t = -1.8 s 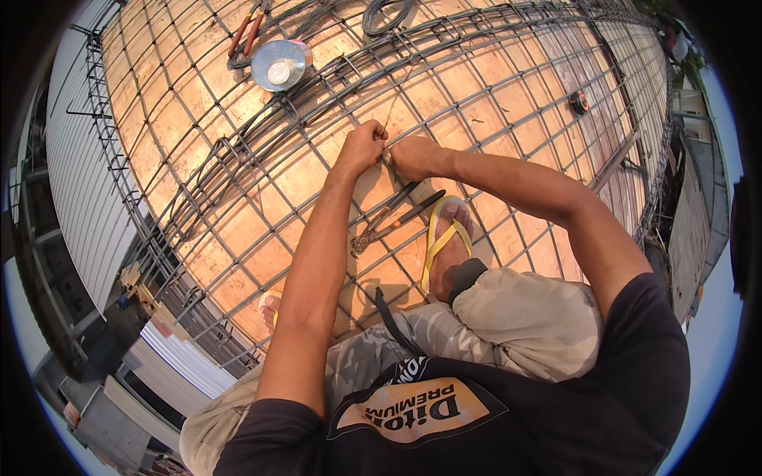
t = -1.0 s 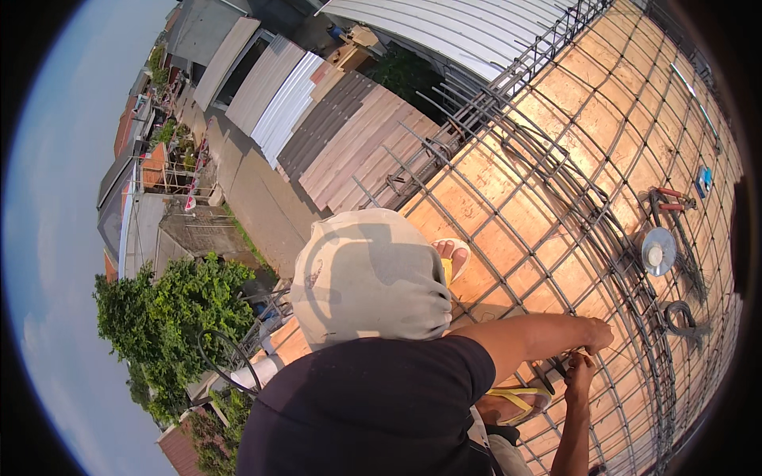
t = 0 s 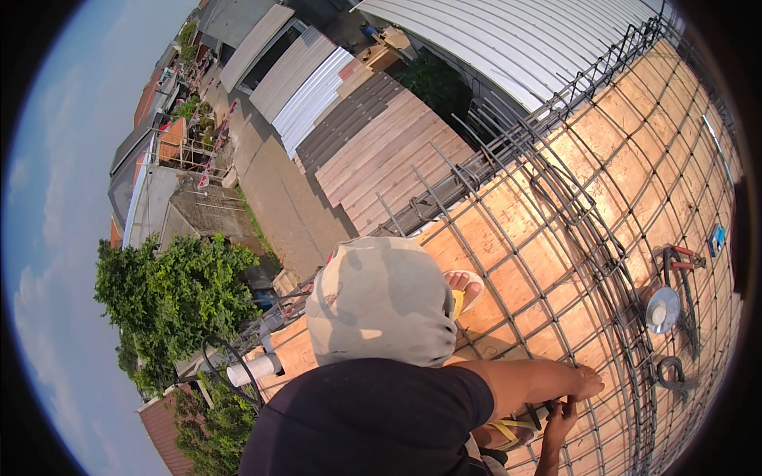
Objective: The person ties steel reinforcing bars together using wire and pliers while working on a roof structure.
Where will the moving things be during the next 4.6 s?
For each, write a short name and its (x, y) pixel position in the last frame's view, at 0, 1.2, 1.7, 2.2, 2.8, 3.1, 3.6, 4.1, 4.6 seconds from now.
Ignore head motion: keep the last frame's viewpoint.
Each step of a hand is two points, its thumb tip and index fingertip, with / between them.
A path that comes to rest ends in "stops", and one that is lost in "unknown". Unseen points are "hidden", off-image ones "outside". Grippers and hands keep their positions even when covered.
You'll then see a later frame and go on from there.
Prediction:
right hand: (559, 403)/(567, 390) (564, 400)/(568, 393) (566, 399)/(571, 394) (564, 399)/(568, 392) (567, 398)/(567, 399) (564, 395)/(568, 390) (565, 383)/(557, 383) (566, 376)/(557, 372) (573, 375)/(562, 367)

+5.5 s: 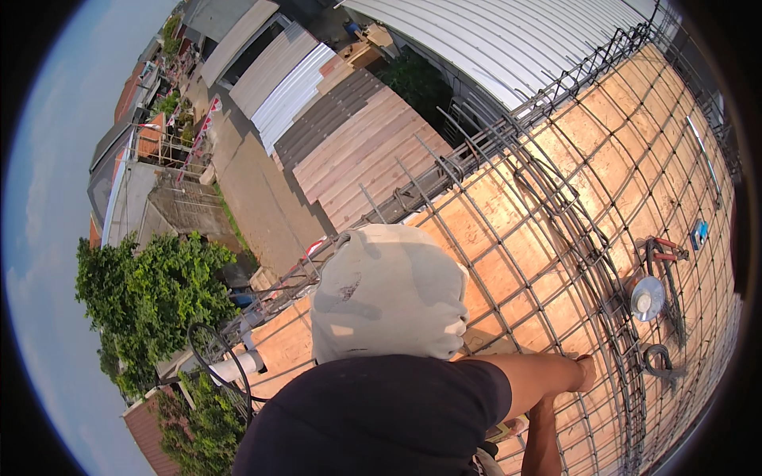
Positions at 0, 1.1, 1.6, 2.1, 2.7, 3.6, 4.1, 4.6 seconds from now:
right hand: (554, 363)/(545, 357) (553, 372)/(546, 368) (548, 372)/(541, 369) (549, 373)/(543, 370) (545, 373)/(541, 370) (547, 378)/(549, 375) (564, 381)/(562, 377) (582, 383)/(579, 382)

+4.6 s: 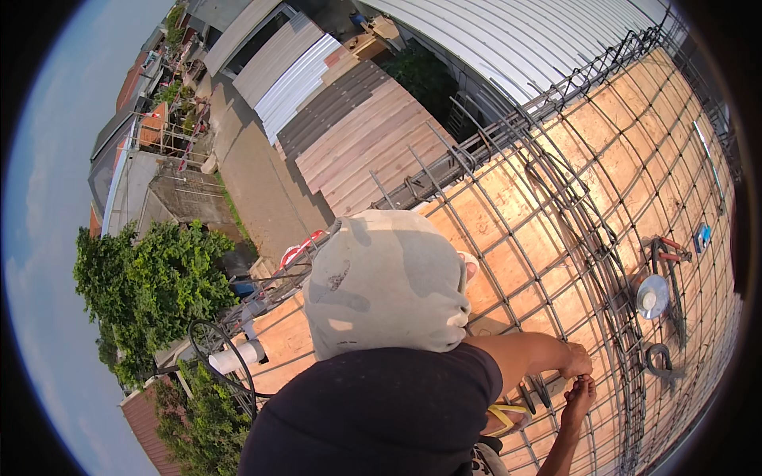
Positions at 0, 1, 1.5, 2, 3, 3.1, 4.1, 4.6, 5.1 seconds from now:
right hand: (585, 378)/(582, 377) (575, 379)/(575, 378) (582, 376)/(582, 374) (585, 379)/(588, 380) (585, 378)/(581, 388) (582, 378)/(577, 387) (580, 376)/(574, 376) (562, 387)/(559, 394) (595, 372)/(595, 382)

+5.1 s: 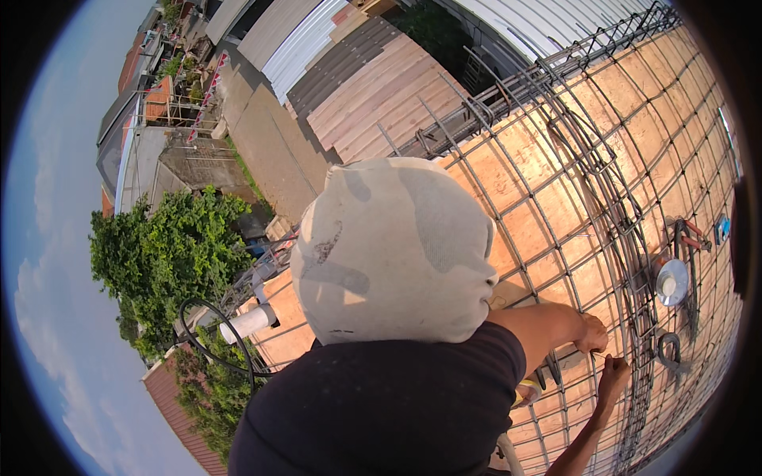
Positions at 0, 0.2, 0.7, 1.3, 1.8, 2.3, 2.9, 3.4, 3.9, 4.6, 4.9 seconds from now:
black-handled steel pincers: (547, 368) (547, 368) (547, 368) (545, 367) (544, 366) (539, 365) (573, 380) (633, 367) (602, 386) (588, 392) (583, 395)
left hand: (585, 350)/(588, 351) (587, 352)/(590, 353) (582, 352)/(589, 353) (580, 350)/(589, 352) (580, 349)/(589, 350) (581, 349)/(589, 351) (585, 351)/(589, 352) (585, 349)/(589, 349) (585, 350)/(590, 351) (585, 350)/(572, 360) (593, 358)/(571, 371)
right hand: (609, 357)/(608, 367) (598, 359)/(598, 366) (540, 383)/(554, 369) (537, 381)/(560, 367) (537, 382)/(555, 370) (536, 385)/(539, 375) (568, 413)/(567, 412) (617, 402)/(620, 391) (588, 408)/(593, 398) (571, 412)/(572, 405) (569, 414)/(566, 403)

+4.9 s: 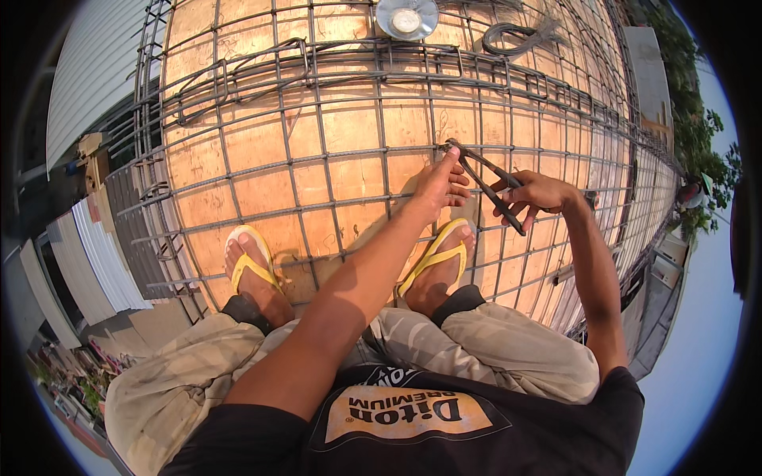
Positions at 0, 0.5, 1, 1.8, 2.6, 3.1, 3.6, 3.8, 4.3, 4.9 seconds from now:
black-handled steel pincers: (483, 181) (475, 193) (473, 199) (469, 195) (495, 175) (481, 183) (486, 168) (491, 170) (485, 193) (482, 191)
left hand: (451, 147)/(460, 172) (458, 146)/(470, 173) (451, 153)/(469, 172) (454, 147)/(461, 163) (469, 151)/(475, 159) (461, 141)/(474, 158) (461, 143)/(473, 154) (470, 139)/(477, 150) (473, 141)/(472, 156) (472, 144)/(471, 156)
right hand: (506, 198)/(495, 191) (496, 211)/(482, 205) (489, 207)/(471, 206) (492, 189)/(461, 206) (505, 205)/(508, 203) (481, 209)/(484, 211) (503, 197)/(507, 186) (502, 200)/(509, 190) (502, 204)/(485, 207) (483, 215)/(479, 212)

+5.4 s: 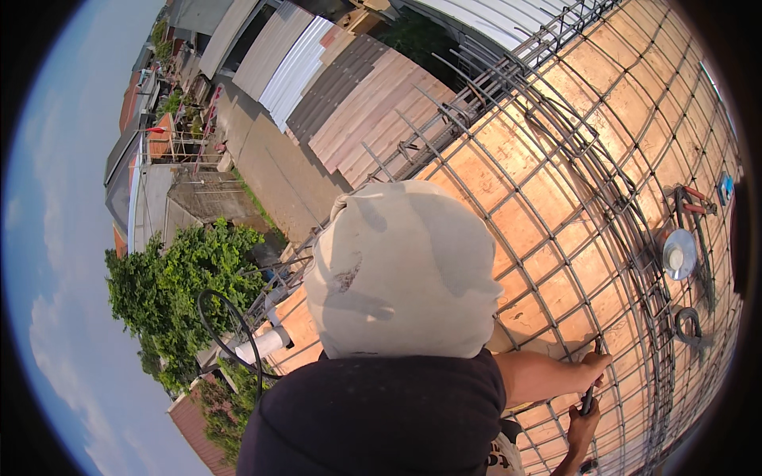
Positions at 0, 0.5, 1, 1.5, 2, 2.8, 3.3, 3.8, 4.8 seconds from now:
black-handled steel pincers: (591, 383) (592, 380) (577, 387) (585, 384) (592, 384) (595, 380) (593, 382) (573, 389) (574, 392)
right hand: (571, 411)/(582, 402) (577, 407)/(589, 395) (563, 407)/(561, 400) (575, 397)/(572, 394) (576, 405)/(579, 399) (575, 405)/(583, 399) (572, 401)/(587, 398) (579, 398)/(561, 389) (577, 398)/(567, 396)

